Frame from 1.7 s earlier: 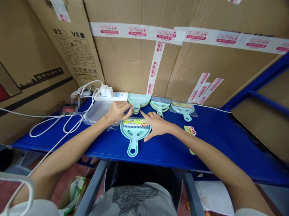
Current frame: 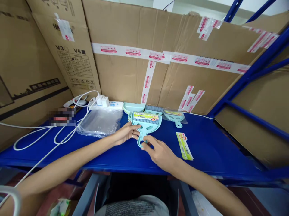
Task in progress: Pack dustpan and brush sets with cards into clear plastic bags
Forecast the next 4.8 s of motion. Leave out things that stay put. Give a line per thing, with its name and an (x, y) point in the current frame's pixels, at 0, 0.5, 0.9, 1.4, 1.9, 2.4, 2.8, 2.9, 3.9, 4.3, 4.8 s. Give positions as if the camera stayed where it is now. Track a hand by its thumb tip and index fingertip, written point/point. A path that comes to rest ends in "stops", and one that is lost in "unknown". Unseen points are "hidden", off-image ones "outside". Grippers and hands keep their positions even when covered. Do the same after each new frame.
mint dustpan and brush set with card: (145, 125) (146, 136) (145, 131) (146, 127) (145, 129) (146, 127) (151, 119) (151, 119) (159, 119) (157, 130) (142, 139)
clear plastic bag: hidden hidden hidden hidden hidden hidden (102, 123) (102, 122) (132, 156) (129, 161) (124, 161)
left hand: (143, 127)/(142, 127) (137, 134)/(143, 128) (139, 130)/(142, 122) (136, 128)/(142, 121) (135, 128)/(142, 123) (130, 117)/(133, 118) (101, 120)/(98, 115) (100, 119)/(99, 113) (138, 142)/(139, 140) (136, 142)/(136, 144) (137, 139)/(138, 139)
right hand: (145, 147)/(142, 147) (157, 123)/(151, 116) (152, 133)/(148, 120) (153, 136)/(150, 116) (154, 142)/(154, 114) (156, 141)/(155, 117) (159, 135)/(160, 111) (159, 134)/(161, 111) (175, 133)/(163, 107) (175, 141)/(154, 113) (159, 148)/(140, 125)

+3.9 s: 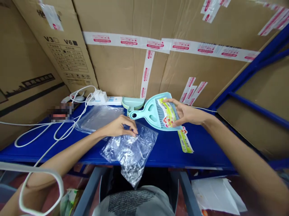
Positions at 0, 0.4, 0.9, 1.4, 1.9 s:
mint dustpan and brush set with card: (158, 113) (156, 124) (140, 134) (139, 119) (150, 112)
clear plastic bag: (131, 150) (128, 155) (123, 155) (114, 127) (120, 116)
left hand: (137, 136)/(138, 135) (135, 137)/(135, 138) (136, 134)/(137, 133) (116, 97)/(116, 93) (120, 99)/(125, 98)
right hand: (174, 126)/(163, 100) (175, 135)/(152, 107) (158, 142)/(139, 120) (149, 136)/(148, 110) (156, 130)/(159, 104)

